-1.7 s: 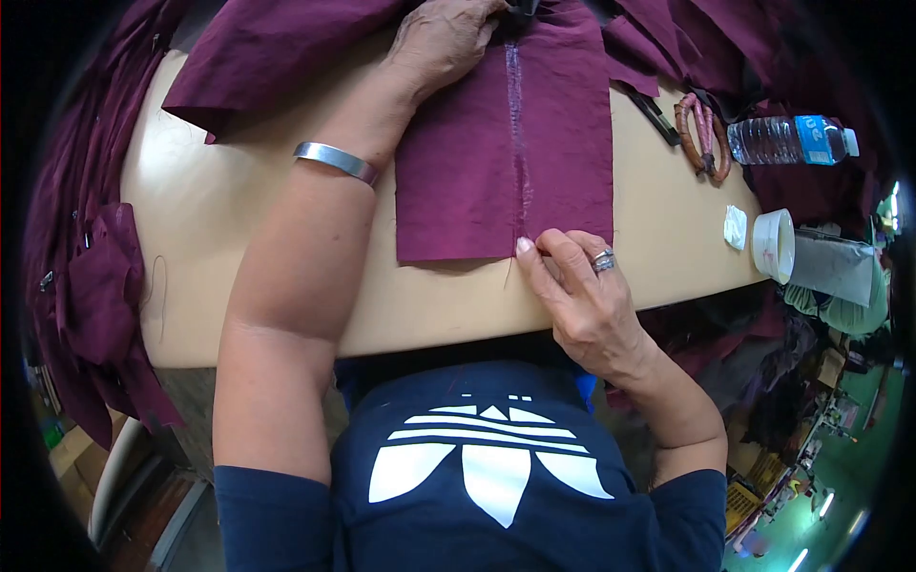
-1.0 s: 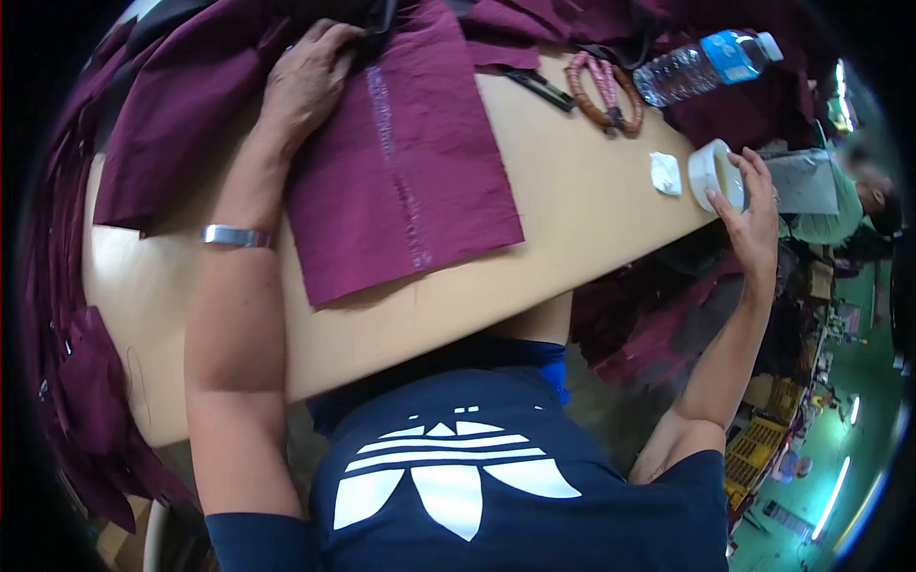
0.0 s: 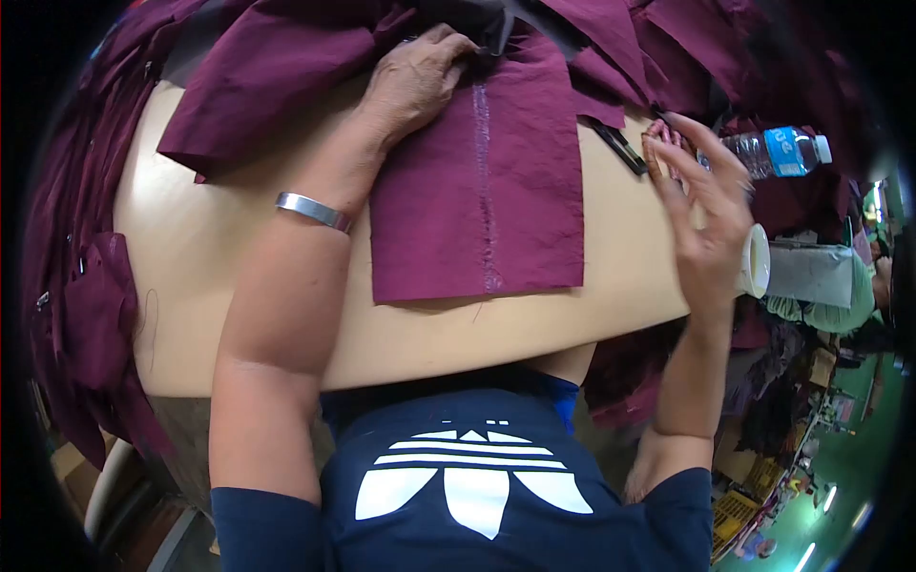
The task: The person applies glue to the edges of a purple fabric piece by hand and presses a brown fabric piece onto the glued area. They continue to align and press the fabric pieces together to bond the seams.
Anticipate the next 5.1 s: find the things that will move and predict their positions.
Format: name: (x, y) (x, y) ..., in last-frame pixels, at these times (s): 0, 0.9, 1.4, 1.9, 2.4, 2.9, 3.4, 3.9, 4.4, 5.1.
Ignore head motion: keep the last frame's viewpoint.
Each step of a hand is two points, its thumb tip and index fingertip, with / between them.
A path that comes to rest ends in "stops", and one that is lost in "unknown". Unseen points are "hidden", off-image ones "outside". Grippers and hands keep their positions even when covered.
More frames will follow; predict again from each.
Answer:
purple garment piece with dark brown fabric panel: (437, 107) (423, 124) (426, 129) (426, 132) (428, 129) (421, 110) (360, 71) (352, 50) (291, 123) (255, 121)
left hand: (462, 60)/(473, 47) (457, 59)/(470, 51) (456, 58)/(469, 51) (456, 61)/(469, 53) (456, 59)/(468, 51) (461, 58)/(471, 49) (416, 28)/(364, 4) (256, 135)/(289, 108) (127, 123)/(139, 103) (341, 193)/(371, 156)
right hand: (668, 180)/(656, 145) (507, 145)/(471, 129) (505, 215)/(476, 187) (511, 322)/(489, 286) (501, 176)/(486, 163) (484, 162)/(468, 153) (616, 109)/(613, 69) (635, 110)/(681, 61) (560, 137)/(598, 44) (501, 45)/outside

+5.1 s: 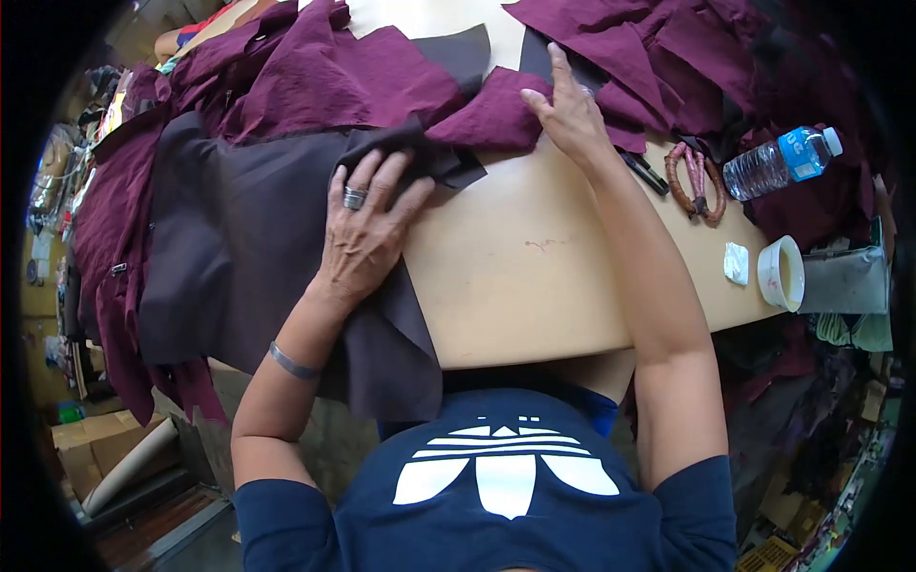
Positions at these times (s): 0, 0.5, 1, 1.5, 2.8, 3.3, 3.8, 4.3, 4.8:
purple garment piece with dark brown fabric panel: (336, 150) (316, 186) (319, 204) (317, 204) (375, 183) (394, 155) (409, 157) (412, 157) (419, 173)
left hand: (403, 209)/(426, 181) (260, 183)/(267, 149) (398, 333)/(419, 288) (401, 274)/(399, 258) (354, 130)/(382, 129) (409, 128)/(411, 141) (481, 279)/(491, 263) (481, 241)/(483, 231) (482, 253)/(485, 239)
right hand: (531, 87)/(555, 40) (503, 131)/(513, 84) (516, 194)/(507, 141) (423, 184)/(421, 118) (475, 123)/(480, 66) (513, 97)/(491, 54) (511, 94)/(488, 56) (506, 99)/(487, 58) (539, 185)/(540, 118)

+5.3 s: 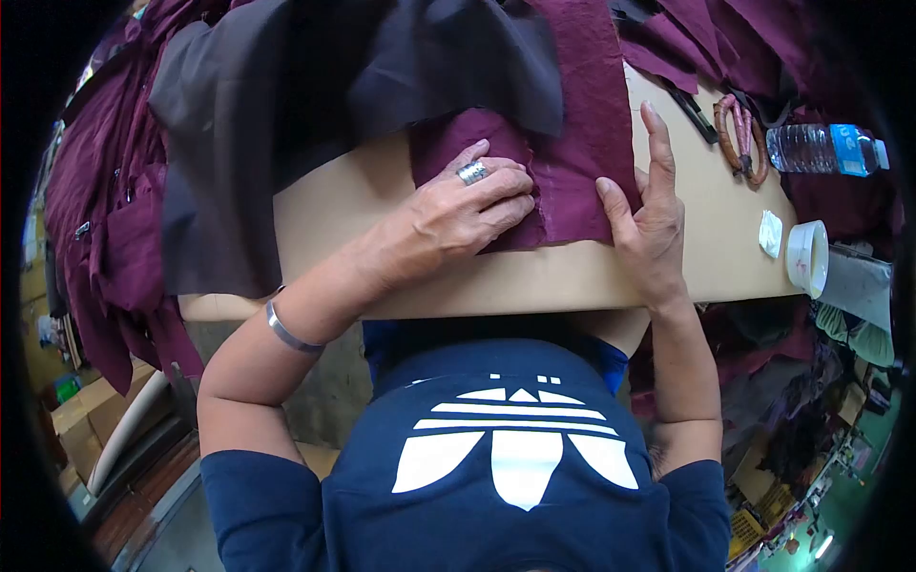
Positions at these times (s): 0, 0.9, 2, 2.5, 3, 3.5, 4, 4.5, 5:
purple garment piece with dark brown fabric panel: (444, 79) (451, 87) (459, 83) (464, 83) (455, 79) (447, 71) (457, 81) (457, 85) (464, 87)
left hand: (496, 228)/(529, 204) (497, 253)/(548, 237) (496, 189)/(528, 163) (497, 193)/(532, 163) (541, 202)/(567, 191) (410, 21)/(399, 4) (494, 161)/(523, 133) (491, 159)/(529, 132) (521, 208)/(558, 186)
right hand: (599, 183)/(646, 108) (599, 200)/(639, 124) (602, 142)/(623, 59) (607, 141)/(629, 64) (604, 142)/(628, 65) (604, 144)/(631, 66) (601, 116)/(623, 37) (595, 101)/(626, 22) (597, 101)/(628, 22)

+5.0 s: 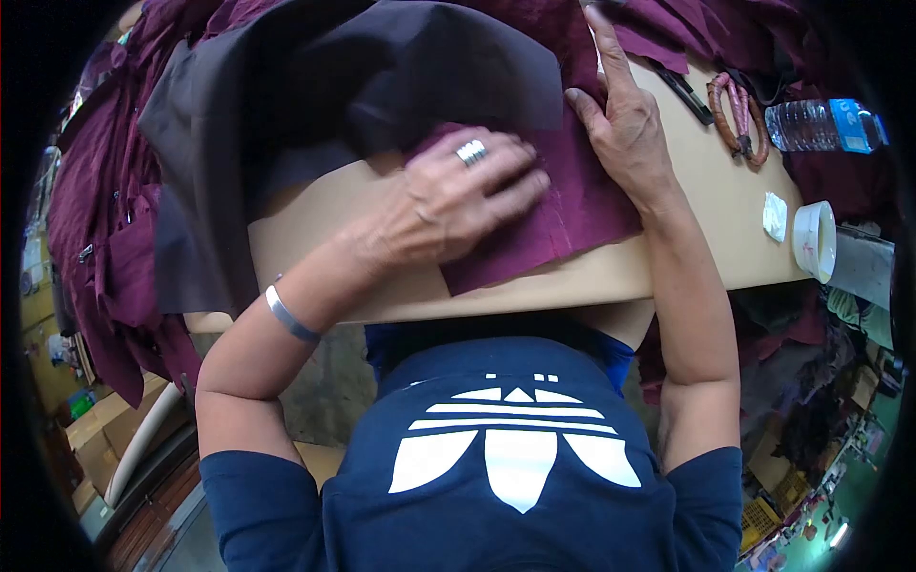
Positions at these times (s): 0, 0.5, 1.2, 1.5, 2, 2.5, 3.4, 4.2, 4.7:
purple garment piece with dark brown fabric panel: (437, 86) (434, 77) (426, 76) (425, 73) (427, 81) (420, 82) (414, 76) (416, 73) (422, 71)
left hand: (505, 204)/(542, 179) (474, 137)/(499, 109) (505, 133)/(541, 121) (497, 68)/(498, 60) (413, 76)/(428, 55) (429, 95)/(421, 58) (454, 105)/(484, 76) (460, 117)/(500, 98) (464, 114)/(503, 95)
right hand: (580, 87)/(602, 2) (562, 48)/outside (573, 62)/outside (567, 53)/outside (567, 70)/outside (565, 69)/outside (564, 57)/outside (554, 29)/outside (554, 31)/outside

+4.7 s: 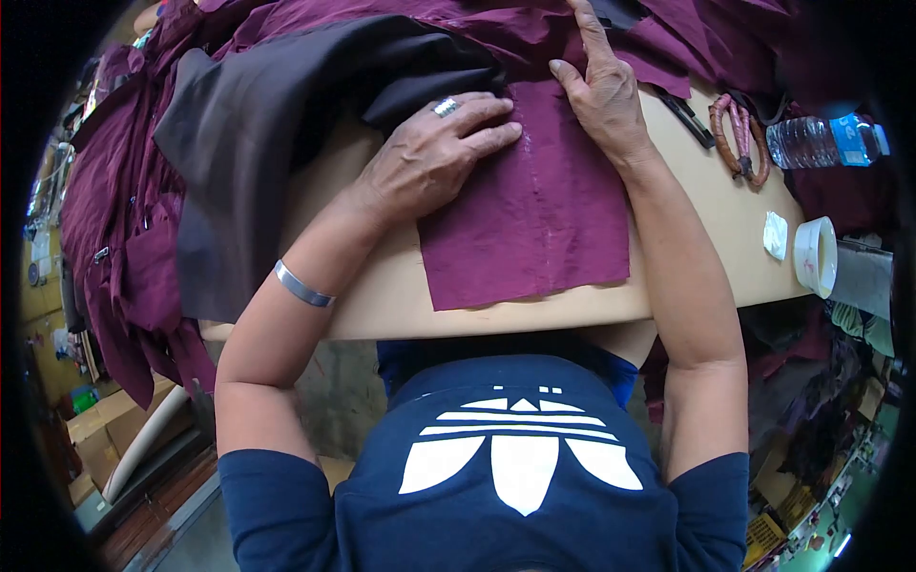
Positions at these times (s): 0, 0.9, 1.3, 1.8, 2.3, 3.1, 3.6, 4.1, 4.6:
purple garment piece with dark brown fabric panel: (437, 100) (406, 97) (397, 96) (396, 90) (390, 89) (401, 86) (398, 90) (408, 86) (421, 90)
left hand: (476, 143)/(513, 125) (483, 136)/(486, 114) (451, 106)/(469, 96) (409, 78)/(419, 73) (403, 75)/(417, 72) (498, 173)/(501, 148) (498, 171)/(504, 145) (441, 112)/(466, 94) (463, 74)/(468, 62)
right hand: (561, 61)/outside (534, 107)/(574, 13) (546, 127)/(558, 34) (535, 131)/(539, 38) (526, 198)/(510, 116) outside/(309, 552) outside/(313, 533) (559, 78)/(585, 5) (563, 95)/(598, 18)

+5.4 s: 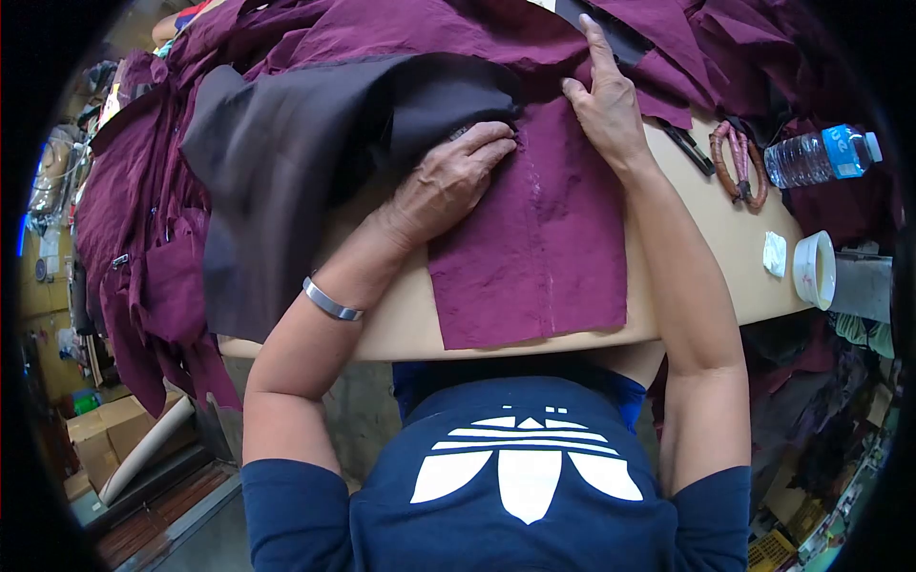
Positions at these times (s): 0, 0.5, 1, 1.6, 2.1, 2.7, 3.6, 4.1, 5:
purple garment piece with dark brown fabric panel: (437, 129) (443, 131) (451, 130) (446, 133) (453, 131) (452, 123) (449, 129) (450, 132) (455, 119)
left hand: (487, 163)/(512, 142) (490, 166)/(516, 147) (499, 168)/(534, 137) (483, 116)/(485, 98) (502, 68)/(498, 59) (503, 60)/(506, 52) (511, 110)/(496, 89) (515, 117)/(498, 92) (497, 113)/(491, 89)
right hand: (565, 81)/(591, 19) (574, 106)/(592, 34) (571, 89)/(587, 17) (541, 180)/(509, 137) (542, 189)/(513, 151) (532, 174)/(516, 135) (557, 327)/(520, 302) (539, 319)/(508, 292) (802, 302)/(824, 272)

